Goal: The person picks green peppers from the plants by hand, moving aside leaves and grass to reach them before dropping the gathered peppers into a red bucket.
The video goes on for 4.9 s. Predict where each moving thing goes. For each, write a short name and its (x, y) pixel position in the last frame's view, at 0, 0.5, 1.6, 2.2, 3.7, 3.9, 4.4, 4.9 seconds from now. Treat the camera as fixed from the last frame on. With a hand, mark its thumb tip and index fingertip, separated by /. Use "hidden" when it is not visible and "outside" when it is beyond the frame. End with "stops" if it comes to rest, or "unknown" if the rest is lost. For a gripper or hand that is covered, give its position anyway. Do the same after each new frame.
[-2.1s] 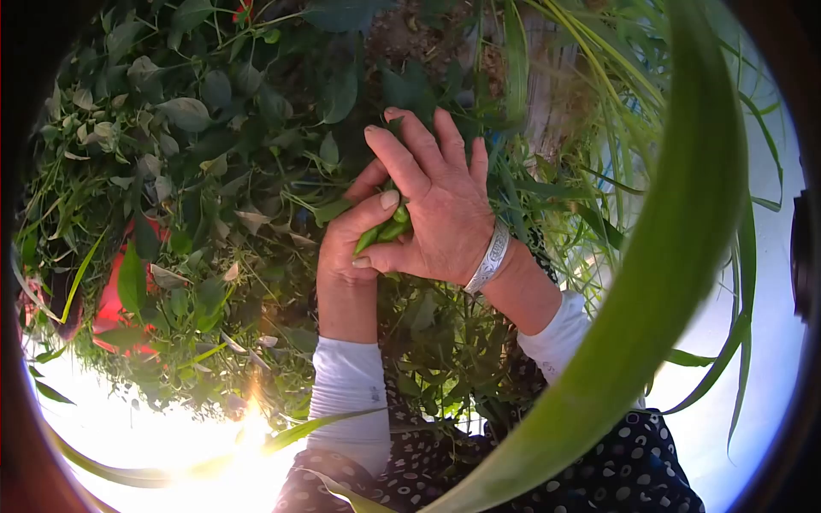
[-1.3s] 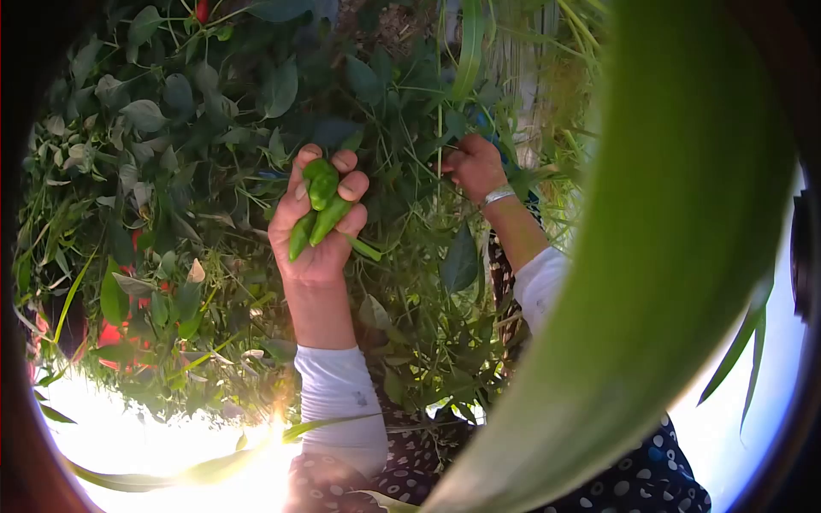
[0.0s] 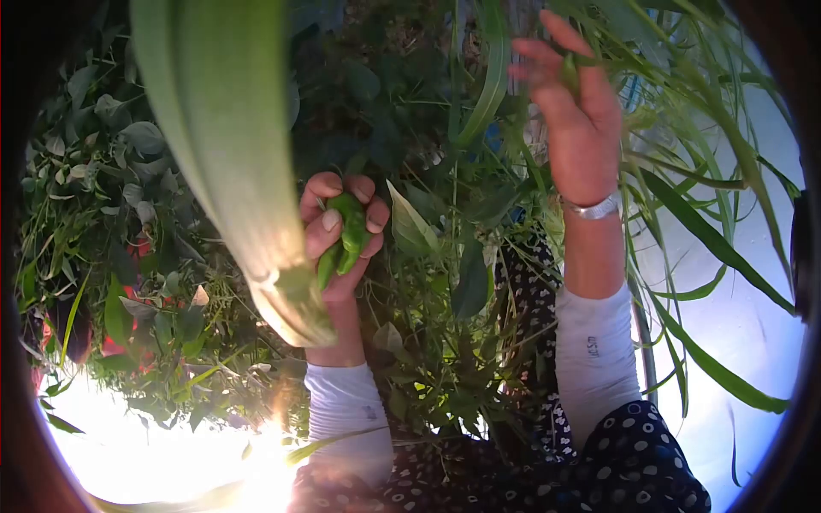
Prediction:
bunch of green peppers: (343, 235) (377, 243) (377, 242) (378, 239) (360, 235) (358, 234) (373, 237) (234, 323)
left hand: (329, 224)/(334, 181) (397, 222)/(376, 175) (395, 220)/(377, 176) (396, 222)/(376, 172) (355, 206)/(347, 170) (356, 208)/(344, 166) (394, 239)/(370, 176) (268, 369)/(235, 245)
right hand: (531, 80)/(539, 26) (468, 228)/(423, 194) (457, 113)/(453, 105) (471, 110)/(463, 104) (442, 74)/(427, 72) (457, 81)/(446, 74) (542, 141)/(539, 106) (102, 134)/(99, 95)

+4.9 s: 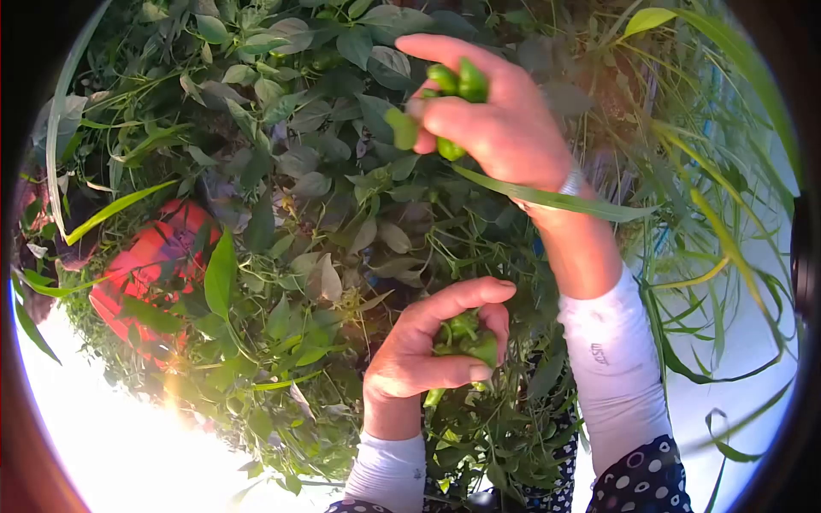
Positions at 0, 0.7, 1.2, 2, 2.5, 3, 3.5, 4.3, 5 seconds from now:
bunch of green peppers: (462, 341) (346, 295) (399, 286) outside (126, 512) hidden hidden hidden hidden
small handful of green peppers: (453, 97) (436, 220) (388, 275) hidden hidden hidden hidden hidden hidden
left hand: (484, 382)/(501, 284) (316, 276)/(315, 247) (377, 310)/(409, 223) outside unknown
right hand: (425, 110)/(405, 60) (428, 230)/(405, 182) (375, 317)/(388, 236) unknown

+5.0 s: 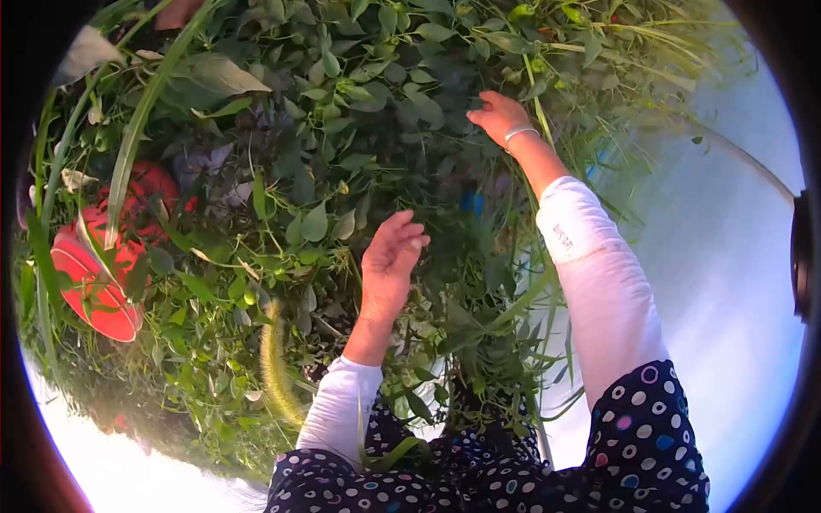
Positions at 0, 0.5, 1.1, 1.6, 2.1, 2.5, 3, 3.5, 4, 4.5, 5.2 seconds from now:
bunch of green peppers: hidden hidden hidden hidden hidden (422, 203) (401, 212) (452, 179) (484, 159) (481, 166) (498, 188)
pepper plant branch: hidden (390, 119) (426, 125) (382, 171) (366, 165) (374, 164) (365, 169) (369, 168) (355, 172) stops
left hand: (415, 241)/(411, 216) (420, 205)/(415, 191) (425, 193)/(384, 153) (393, 187)/(401, 186) (374, 185)/(385, 182) (391, 187)/(395, 174) (378, 189)/(385, 183) (374, 189)/(388, 190) (356, 195)/(374, 193) stops
right hand: (469, 110)/(482, 99) (408, 128)/(403, 124) (447, 123)/(435, 120) (448, 122)/(433, 121) (407, 203)/(417, 201) (410, 214)/(416, 202) (400, 220)/(398, 213) (416, 223)/(406, 215) (483, 141)/(492, 128) (486, 154)/(482, 147) (507, 177)/(498, 170)

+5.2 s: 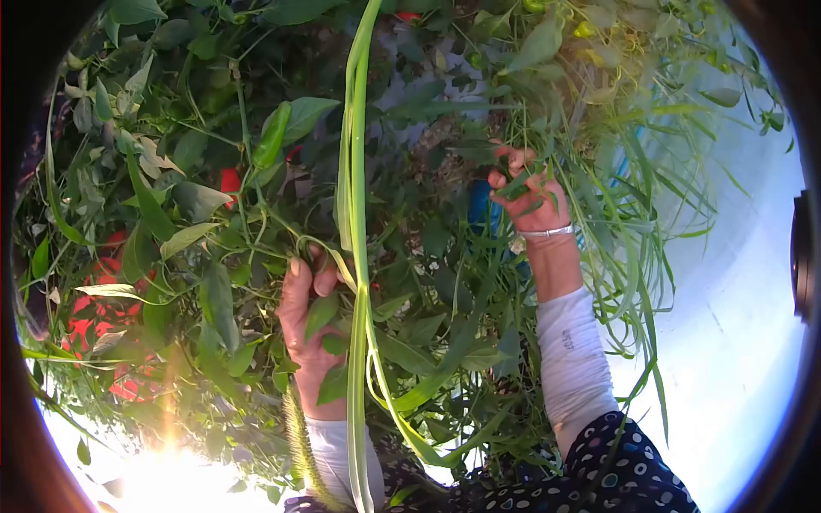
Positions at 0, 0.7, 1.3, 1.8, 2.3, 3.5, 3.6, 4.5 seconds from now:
bunch of green peppers: (520, 190) (458, 137) (503, 91) (524, 89) (520, 174) (452, 89) (449, 99) (485, 115)
left hand: (284, 265)/(312, 256) (295, 259)/(327, 246) (294, 280)/(323, 250) (292, 262)/(321, 251) (289, 265)/(317, 249) (288, 266)/(315, 253) (284, 268)/(311, 255) (283, 277)/(304, 259)
right hand: (531, 171)/(516, 160) (455, 119)/(458, 93) (502, 63)/(506, 61) (547, 52)/(524, 59) (526, 137)/(502, 101) (426, 64)/(422, 52) (450, 56)/(424, 51) (513, 74)/(470, 76)

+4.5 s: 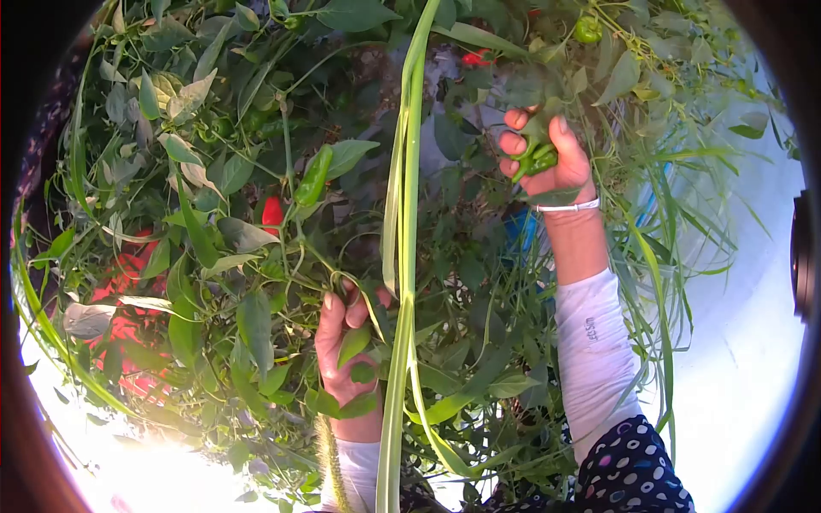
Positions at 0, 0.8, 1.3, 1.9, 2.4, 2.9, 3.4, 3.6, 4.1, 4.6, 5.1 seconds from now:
bunch of green peppers: (535, 158) (376, 105) hidden hidden outside hidden hidden hidden hidden hidden hidden
pepper plant branch: (313, 254) (321, 257) (323, 285) (417, 303) hidden hidden hidden hidden hidden hidden hidden
left hand: (325, 302)/(349, 287) (326, 295)/(351, 276) (335, 311)/(357, 302) (493, 374)/(465, 342) outside/(411, 471) unknown
right hand: (563, 119)/(523, 118) (345, 118)/(345, 105) (271, 170)/(286, 162) (506, 248)/(477, 215) outside unknown

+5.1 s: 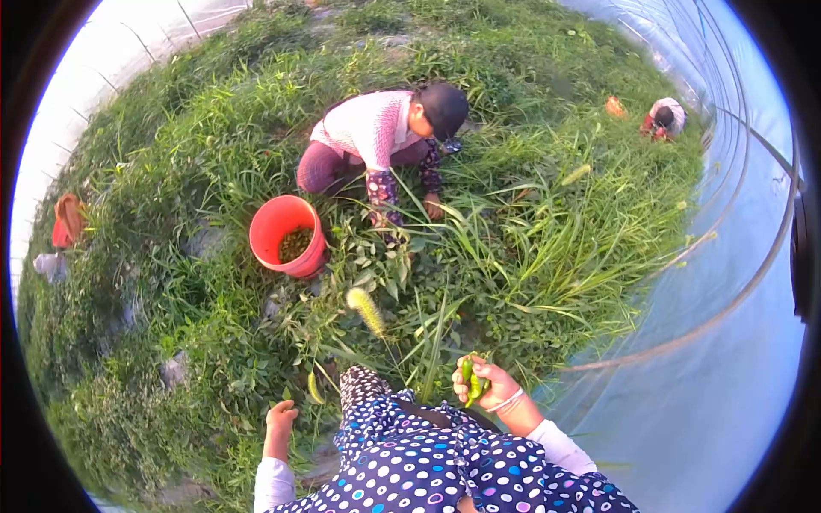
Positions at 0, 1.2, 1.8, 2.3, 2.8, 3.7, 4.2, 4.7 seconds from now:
bunch of green peppers: (472, 382) (382, 371) (401, 410) (393, 420) (397, 422) (258, 251) hidden hidden
left hand: (296, 411)/(290, 403) (370, 343)/(394, 346) (415, 394)/(423, 402) (403, 392)/(412, 408) (407, 399)/(418, 407) (232, 250)/(256, 254) (297, 343)/(306, 348) (84, 286)/(69, 204)
right hand: (479, 367)/(464, 365) (367, 377)/(372, 342) (405, 421)/(388, 376) (406, 367)/(404, 371) (408, 399)/(398, 386) (487, 426)/(477, 419) (492, 436)/(487, 432) (498, 431)/(495, 424)

